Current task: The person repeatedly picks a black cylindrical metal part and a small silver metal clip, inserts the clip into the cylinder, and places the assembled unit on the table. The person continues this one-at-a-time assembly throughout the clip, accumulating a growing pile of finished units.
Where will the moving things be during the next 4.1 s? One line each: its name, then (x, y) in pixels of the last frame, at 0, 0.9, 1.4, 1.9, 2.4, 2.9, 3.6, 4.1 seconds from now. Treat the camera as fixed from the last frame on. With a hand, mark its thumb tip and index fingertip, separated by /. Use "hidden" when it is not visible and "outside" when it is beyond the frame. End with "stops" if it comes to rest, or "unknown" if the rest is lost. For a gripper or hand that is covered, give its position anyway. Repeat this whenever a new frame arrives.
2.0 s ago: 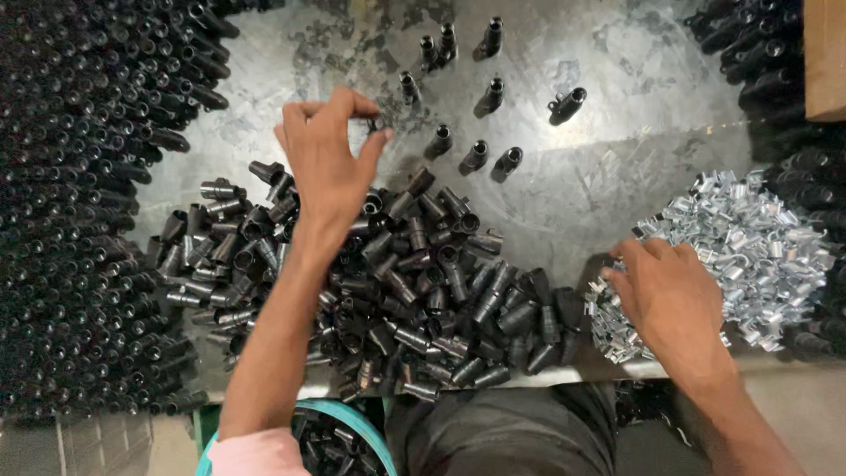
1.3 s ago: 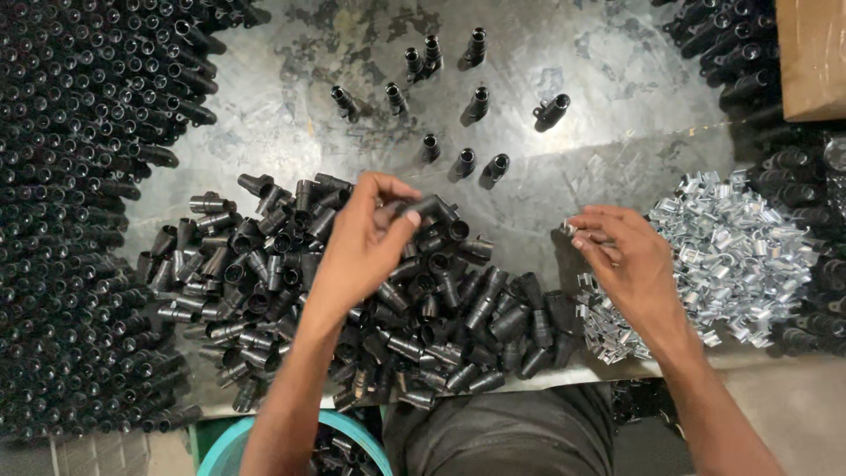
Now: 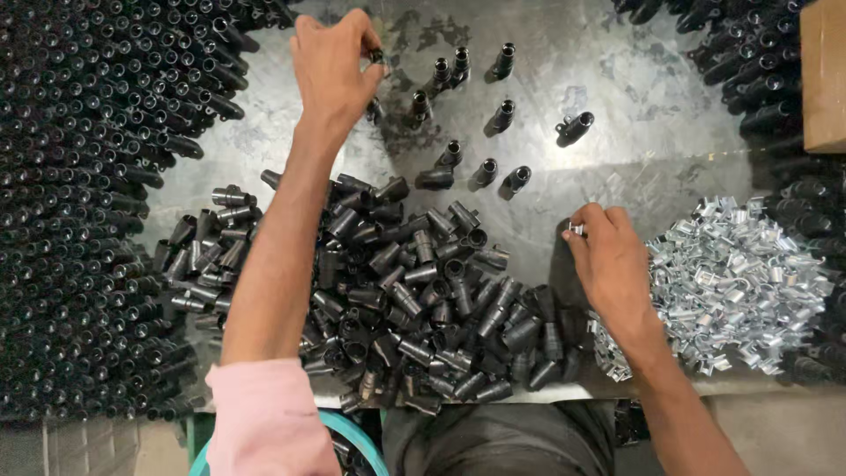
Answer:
black cylindrical part: hidden (494, 253) (545, 181) (541, 147) stops
black cylindrical part: hidden hidden hidden hidden (488, 272) (501, 278) (479, 107) (478, 108)
small silver clip: (576, 229) (502, 244) hidden hidden hidden hidden hidden hidden
small silver clip: hidden hidden hidden (613, 243) (561, 258) (512, 267) hidden hidden
small silver clip: hidden hidden hidden hidden hidden hidden (609, 247) (557, 255)
left hand: (385, 65)/(371, 39) (487, 269)/(492, 231) (541, 196)/(535, 173) (404, 173)/(410, 148) (491, 289)/(492, 265) (495, 295)/(499, 262) (475, 132)/(465, 103) (486, 230)/(495, 198)
right hand: (568, 232)/(579, 218) (516, 260)/(511, 247) (626, 261)/(637, 240) (612, 252)/(619, 239) (563, 260)/(559, 239) (523, 286)/(517, 266) (601, 253)/(606, 236) (562, 256)/(558, 241)

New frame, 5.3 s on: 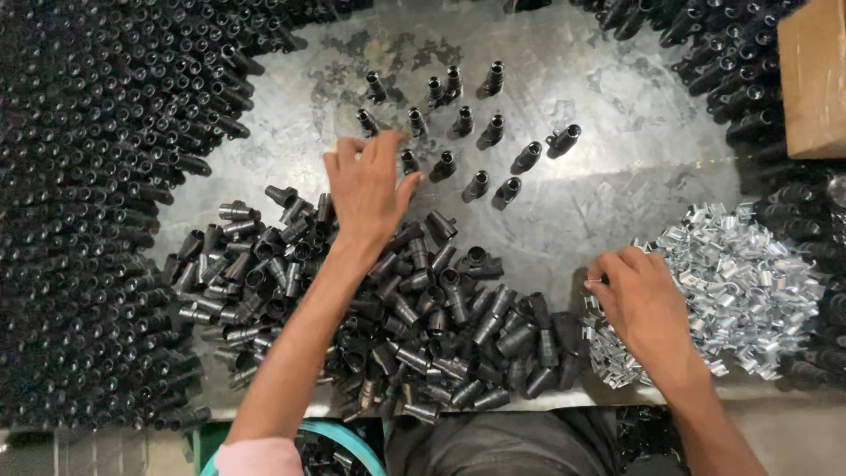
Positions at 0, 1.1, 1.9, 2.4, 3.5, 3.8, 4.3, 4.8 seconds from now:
black cylindrical part: hidden (431, 150) (392, 59) stops
black cylindrical part: hidden hidden (428, 220) (488, 277) (475, 59) stops
black cylindrical part: hidden hidden hidden hidden (489, 257) (507, 281) (513, 289) (531, 233)
small silver clip: hidden hidden (529, 272) (503, 267) hidden hidden hidden hidden
small silver clip: hidden hidden hidden hidden (579, 266) (550, 263) (526, 278) hidden
left hand: (418, 173)/(400, 145) (439, 171)/(434, 149) (438, 226)/(424, 219) (490, 290)/(496, 258) (485, 269)/(496, 238) (508, 290)/(519, 285) (517, 303)/(515, 271) (540, 243)/(532, 222)
right hand: (592, 281)/(595, 266) (575, 286)/(583, 264) (536, 275)/(531, 262) (513, 282)/(509, 267) (583, 273)/(579, 256) (554, 271)/(550, 256) (535, 295)/(532, 278) (615, 296)/(610, 281)

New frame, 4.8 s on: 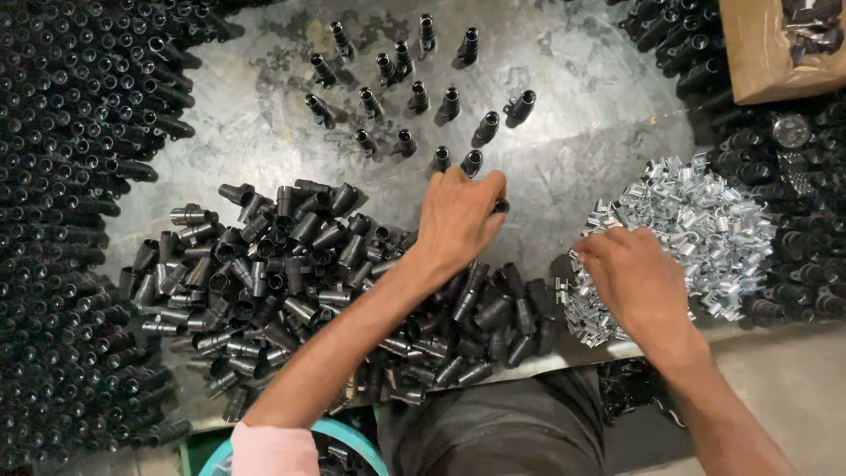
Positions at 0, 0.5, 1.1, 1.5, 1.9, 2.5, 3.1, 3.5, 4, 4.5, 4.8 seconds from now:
black cylindrical part: hidden (469, 227) (513, 245) (502, 250) (494, 265) (452, 205) stops
black cylindrical part: hidden hidden hidden hidden hidden hidden (467, 263) (477, 274) (506, 15) (493, 46) (493, 46)
small silver clip: hidden hidden (564, 231) (569, 221) (511, 257) hidden hidden hidden hidden hidden hidden
small silver clip: hidden hidden hidden hidden hidden (599, 201) (489, 263) (498, 263) hidden hidden hidden
left hand: (507, 215)/(497, 194) (471, 245)/(469, 232) (503, 254)/(489, 237) (514, 262)/(509, 232) (505, 281)/(510, 248) (449, 237)/(431, 209) (476, 276)/(474, 243) (497, 291)/(498, 258) (519, 27)/outside (426, 243)/(414, 225) (431, 270)/(424, 241)
right hand: (584, 260)/(579, 246) (563, 260)/(562, 243) (559, 235)/(562, 221) (567, 228)/(570, 214) (520, 275)/(515, 256) (592, 209)/(596, 192) (503, 272)/(497, 258) (510, 282)/(505, 266) (566, 245)/(568, 233) (593, 239)/(579, 225) (582, 235)/(576, 223)

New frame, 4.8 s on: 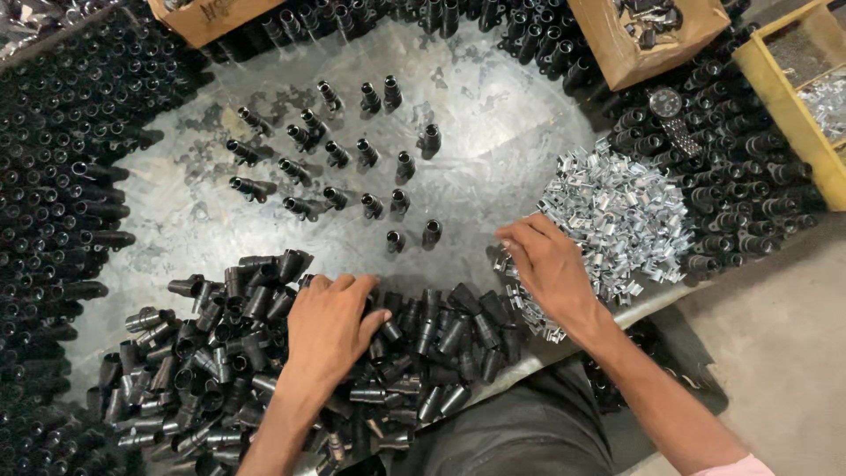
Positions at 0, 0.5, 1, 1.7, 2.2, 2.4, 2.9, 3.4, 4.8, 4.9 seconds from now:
black cylindrical part: hidden (398, 295) (407, 323) (350, 226) stops
black cylindrical part: hidden hidden hidden hidden (409, 309) (412, 318) (418, 250) (424, 192) stops
black cylindrical part: hidden hidden hidden hidden hidden hidden hidden (408, 299) (333, 268) (333, 268)
small silver clip: (502, 239) (416, 293) (411, 312) hidden hidden hidden hidden hidden hidden hidden
small silver clip: hidden hidden hidden hidden hidden hidden hidden hidden (484, 262) (468, 272)
left hand: (381, 310)/(369, 285) (387, 306)/(391, 275) (416, 335)/(410, 307) (335, 283)/(321, 272) (415, 320)/(405, 291) (422, 327)/(417, 295) (427, 175)/(432, 168) (426, 307)/(413, 284) (300, 259)/(272, 233) (308, 264)/(285, 250)
right hand: (509, 242)/(502, 233) (427, 292)/(418, 283) (427, 329)/(410, 313) (511, 244)/(490, 240) (439, 309)/(429, 296) (442, 317)/(429, 304) (501, 273)/(497, 256) (483, 263)/(479, 247) (488, 263)/(484, 251) (477, 274)/(466, 261)

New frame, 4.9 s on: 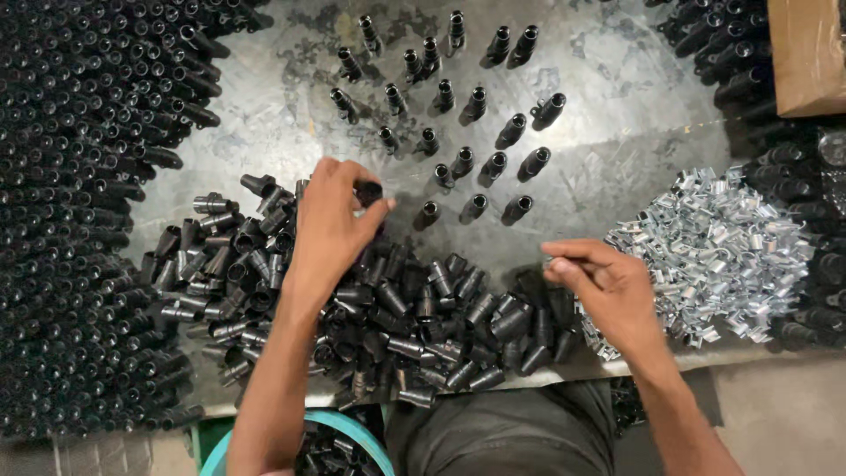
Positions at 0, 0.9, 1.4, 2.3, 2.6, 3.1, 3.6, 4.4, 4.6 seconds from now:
black cylindrical part: (368, 193) (405, 209) (402, 182) stops
black cylindrical part: hidden (326, 179) (322, 173) (379, 213) (358, 148) stops
black cylindrical part: hidden hidden hidden hidden hidden (445, 270) (477, 286) (494, 254) (494, 254)
small silver clip: hidden hidden hidden hidden (590, 241) (568, 241) (493, 282) hidden hidden
left hand: (390, 201)/(372, 180) (417, 224)/(406, 203) (324, 180)/(320, 160) (390, 232)/(381, 209) (356, 163)/(324, 129) (439, 287)/(451, 261) (476, 300)/(470, 269) (480, 288)/(461, 267) (477, 284)/(467, 269)
right hand: (556, 266)/(549, 249) (580, 266)/(597, 247) (585, 262)/(578, 252) (596, 243)/(608, 221) (598, 240)/(603, 231) (572, 249)/(569, 233) (501, 292)/(491, 275) (588, 237)/(575, 224) (538, 273)/(536, 259)

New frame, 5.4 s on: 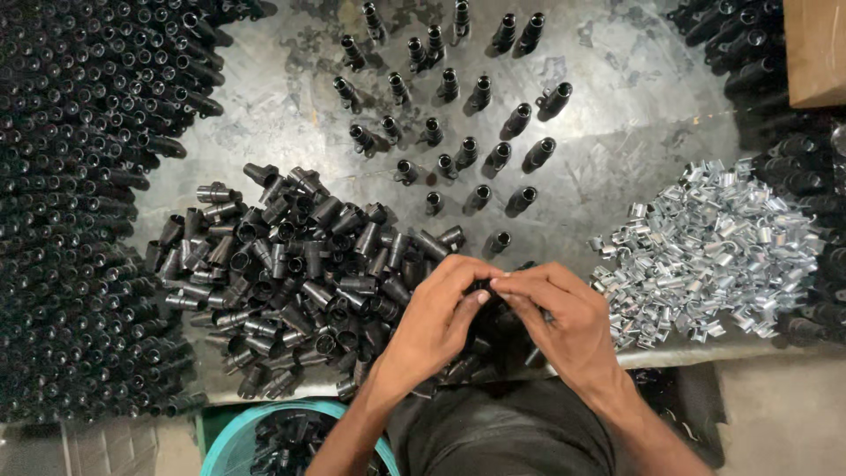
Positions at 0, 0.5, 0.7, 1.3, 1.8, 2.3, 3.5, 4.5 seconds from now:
black cylindrical part: (480, 93) (480, 93) (480, 93) (480, 93) (458, 65) (459, 50) hidden hidden
black cylindrical part: (554, 100) (554, 100) (554, 100) (554, 100) (554, 100) (506, 63) hidden hidden
black cylindrical part: (496, 159) (496, 159) (496, 159) (488, 136) hidden hidden hidden hidden
black cylindrical part: (516, 120) (516, 120) (516, 120) (502, 95) (476, 80) hidden hidden hidden
black cylindrical part: (521, 201) (521, 201) (521, 201) (495, 154) hidden hidden hidden hidden
black cylindrical part: (477, 200) (477, 200) (477, 200) (460, 163) hidden hidden hidden hidden
black cylindrical part: (538, 155) (538, 155) (538, 155) (507, 114) (503, 80) (490, 59) hidden hidden
black cylindrical part: (434, 204) (434, 204) (434, 204) (440, 184) (426, 156) hidden hidden hidden
black cylindrical part: (406, 172) (406, 172) (406, 172) (406, 165) (403, 154) hidden hidden hidden
black cylindrical part: (497, 245) (497, 245) (497, 245) (462, 184) (446, 155) hidden hidden hidden
black cylindrical part: (481, 287) (550, 227) (522, 221) (484, 173) (462, 137) hidden hidden hidden
left hand: (483, 295)/(494, 273) (426, 229)/(365, 155) (432, 216)/(358, 136) (457, 196)/(361, 138) (459, 167)/(341, 139) (458, 111)/(341, 110) (292, 20)/(181, 33) (177, 32)/(177, 35)
right hand: (508, 294)/(502, 279) (549, 233)/(567, 204) (528, 255)/(582, 167) (468, 204)/(531, 118) (536, 197)/(609, 109) (480, 124)/(553, 33) (320, 38)/outside (336, 42)/outside

